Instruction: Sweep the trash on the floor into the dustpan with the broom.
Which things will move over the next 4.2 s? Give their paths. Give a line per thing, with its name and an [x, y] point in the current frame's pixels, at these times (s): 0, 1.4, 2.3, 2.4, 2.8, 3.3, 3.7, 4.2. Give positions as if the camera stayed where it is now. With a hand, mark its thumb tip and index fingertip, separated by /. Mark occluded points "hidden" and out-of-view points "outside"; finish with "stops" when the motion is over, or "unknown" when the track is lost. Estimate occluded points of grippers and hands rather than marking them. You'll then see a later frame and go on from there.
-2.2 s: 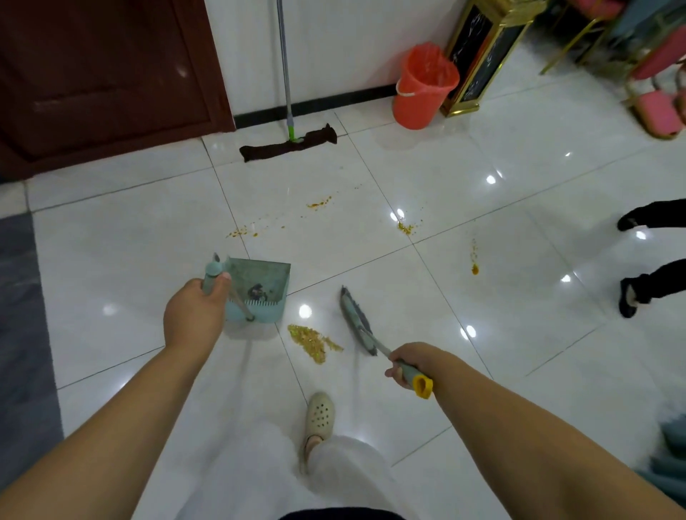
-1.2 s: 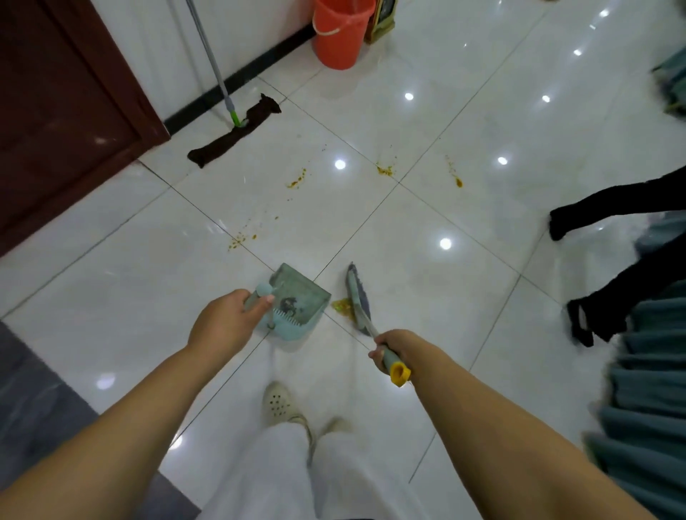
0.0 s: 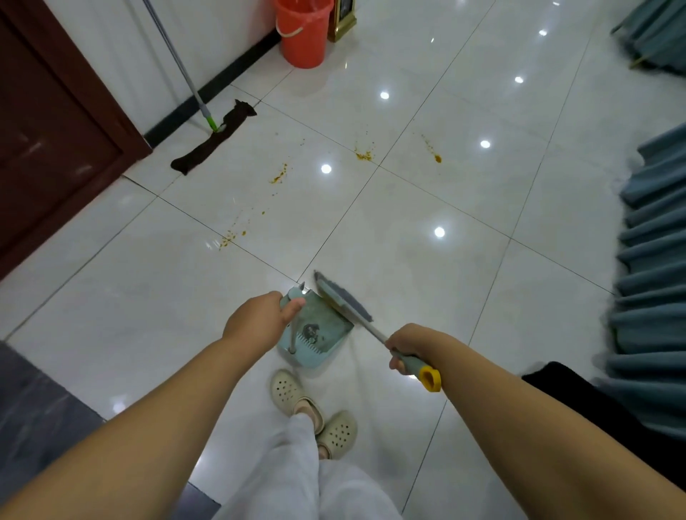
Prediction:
grey-green broom with yellow handle tip: [373, 330] [371, 350] [337, 378] [333, 383] [311, 407] [325, 346] [338, 319] [316, 408]
teal long-handled dustpan: [311, 328] [270, 354] [218, 395] [215, 399] [195, 408] [196, 408] [225, 390] [218, 412]
pile of yellow crumbs: hidden [277, 336] [226, 378] [222, 382] [200, 387] [200, 391] [232, 371] [217, 396]
left hand: [300, 295]/[278, 317] [242, 335]/[218, 361] [197, 366]/[172, 393] [190, 369]/[165, 396] [170, 381]/[141, 411] [153, 396]/[125, 430] [159, 394]/[145, 423] [171, 398]/[150, 422]
right hand: [392, 347]/[395, 353] [396, 378]/[405, 383] [365, 402]/[369, 410] [353, 407]/[359, 415] [353, 426]/[359, 436] [340, 367]/[346, 372] [354, 332]/[359, 332] [342, 424]/[344, 432]

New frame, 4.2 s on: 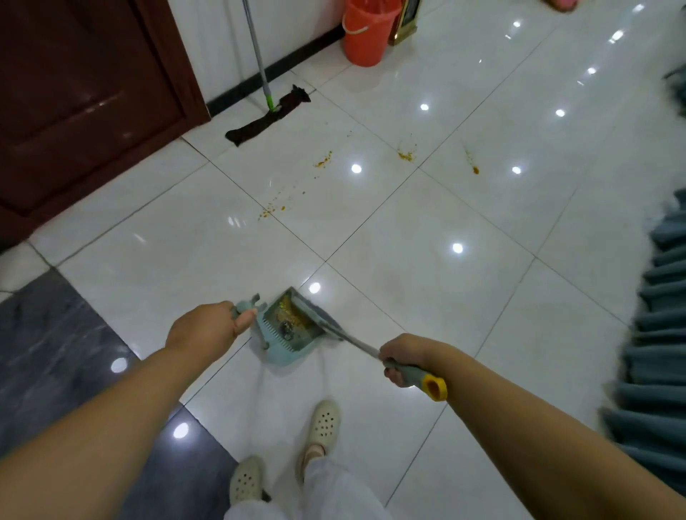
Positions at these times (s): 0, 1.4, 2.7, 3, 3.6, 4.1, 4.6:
grey-green broom with yellow handle tip: [362, 345] [314, 371] [243, 456] [243, 486] [282, 507] [267, 506] outside
teal long-handled dustpan: [284, 328] [219, 402] [115, 483] [110, 497] outside outside outside
pile of yellow crumbs: [285, 315] [223, 390] [121, 465] [107, 481] outside outside outside
left hand: [250, 307]/[229, 324] [180, 377]/[150, 410] [63, 468]/[56, 482] [53, 482]/[40, 505] outside outside outside
right hand: [384, 362]/[385, 369] [335, 395]/[340, 403] [273, 470]/[278, 480] [282, 514]/outside outside outside outside

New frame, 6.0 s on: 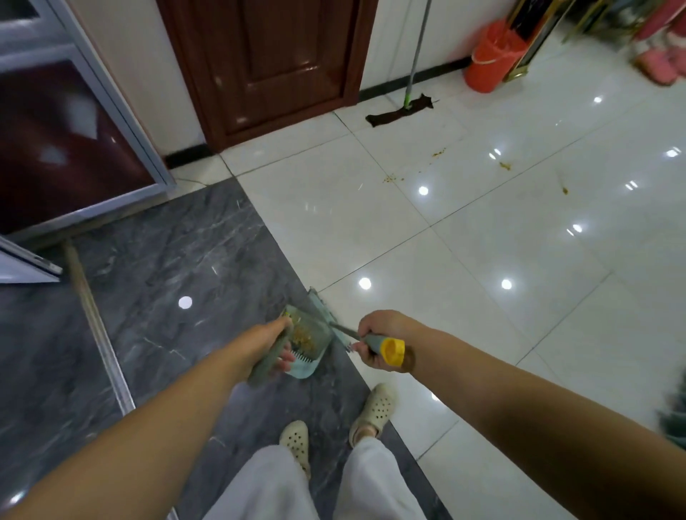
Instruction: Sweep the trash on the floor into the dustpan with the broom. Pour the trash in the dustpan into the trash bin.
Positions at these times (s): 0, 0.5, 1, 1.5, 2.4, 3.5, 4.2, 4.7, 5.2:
grey-green broom with yellow handle tip: [349, 332] [389, 308] [480, 211] [544, 125] [625, 45] outside outside outside outside
teal long-handled dustpan: [299, 345] [313, 335] [426, 208] [499, 115] [571, 43] outside outside outside outside
pile of yellow crumbs: [301, 338] [313, 332] [410, 216] [478, 132] [547, 64] outside outside outside outside
left hand: [289, 322]/[289, 351] [315, 311]/[299, 335] [416, 194]/[402, 215] [492, 108]/[477, 126] [565, 34]/[550, 46] outside outside outside outside
right hand: [361, 338]/[361, 338] [406, 324]/[404, 327] [491, 227]/[490, 228] [554, 134]/[552, 136] [638, 51]/[633, 55] outside outside outside outside

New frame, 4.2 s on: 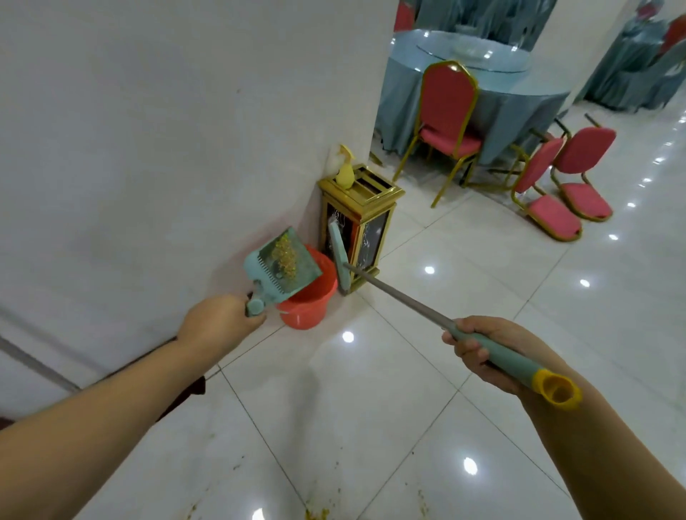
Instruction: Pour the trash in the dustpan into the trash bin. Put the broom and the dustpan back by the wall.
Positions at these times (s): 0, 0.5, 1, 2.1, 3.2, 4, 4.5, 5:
grey-green broom with yellow handle tip: [413, 305] [423, 317] [414, 312] [399, 312] [421, 382] [434, 407] [433, 428] [435, 369]
teal long-handled dustpan: [279, 270] [298, 276] [289, 267] [302, 286] [374, 373] [389, 399] [376, 399] [379, 372]
pile of yellow crumbs: [284, 257] [329, 273] [301, 279] hidden [302, 288] stops
left hand: [264, 305]/[244, 320] [305, 325]/[303, 321] [291, 356]/[284, 341] [289, 299]/[272, 320] [416, 402]/[408, 419] [447, 405]/[456, 429] [455, 411]/[457, 424] [448, 352]/[453, 368]
right hand: [450, 325]/[447, 335] [453, 317]/[450, 321] [440, 312]/[437, 316] [428, 326]/[425, 332] [458, 395]/[450, 393] [474, 408]/[472, 412] [470, 428]/[465, 433] [460, 373]/[456, 385]

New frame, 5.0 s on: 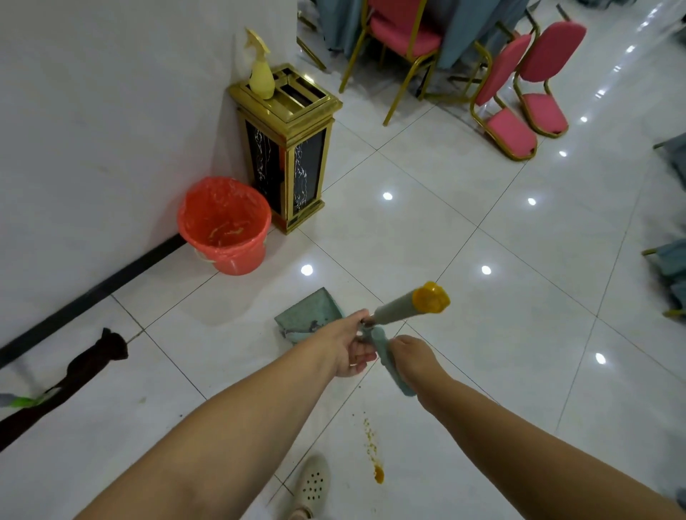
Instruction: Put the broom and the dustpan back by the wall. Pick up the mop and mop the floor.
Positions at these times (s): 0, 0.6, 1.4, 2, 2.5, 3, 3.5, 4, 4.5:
grey-green broom with yellow handle tip: [373, 318] [366, 247] [382, 233] [367, 238] stops
teal long-handled dustpan: [316, 322] [318, 280] [328, 282] [358, 267] stops
flat mop with green grip and brown cloth: [45, 395] [45, 395] [45, 395] [45, 395] [45, 395] [45, 395] outside outside outside
left hand: [375, 315]/[379, 336] [360, 225]/[367, 218] [381, 205]/[389, 196] [266, 268]/[272, 262] [5, 384]/[14, 371] outside outside outside outside
right hand: [386, 343]/[381, 358] [369, 249]/[363, 256] [395, 247]/[391, 235] [378, 264]/[371, 252] [197, 306]/[183, 307] outside outside outside unknown

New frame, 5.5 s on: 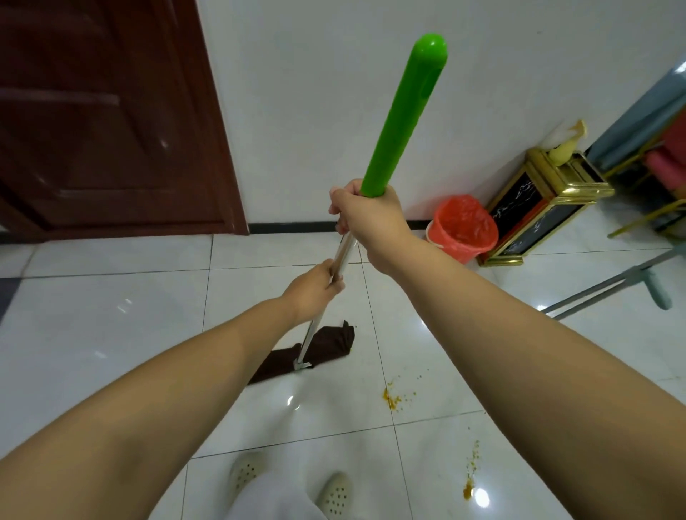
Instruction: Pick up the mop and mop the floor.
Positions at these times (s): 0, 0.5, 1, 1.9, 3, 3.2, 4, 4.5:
flat mop with green grip and brown cloth: [345, 250] [291, 199] [212, 140] [253, 330] [360, 410] [317, 408] [211, 393] [272, 482]
left hand: [343, 279]/[340, 280] [270, 223]/[266, 226] [167, 178]/[173, 175] [197, 336]/[204, 341] [344, 426]/[349, 423] [291, 415]/[298, 413] [174, 380]/[179, 382] [232, 480]/[239, 495]
right hand: [334, 193]/[337, 202] [204, 71]/[206, 89] outside [224, 346]/[213, 354] [392, 485]/[399, 499] [331, 466]/[337, 475] [181, 399]/[166, 403] outside

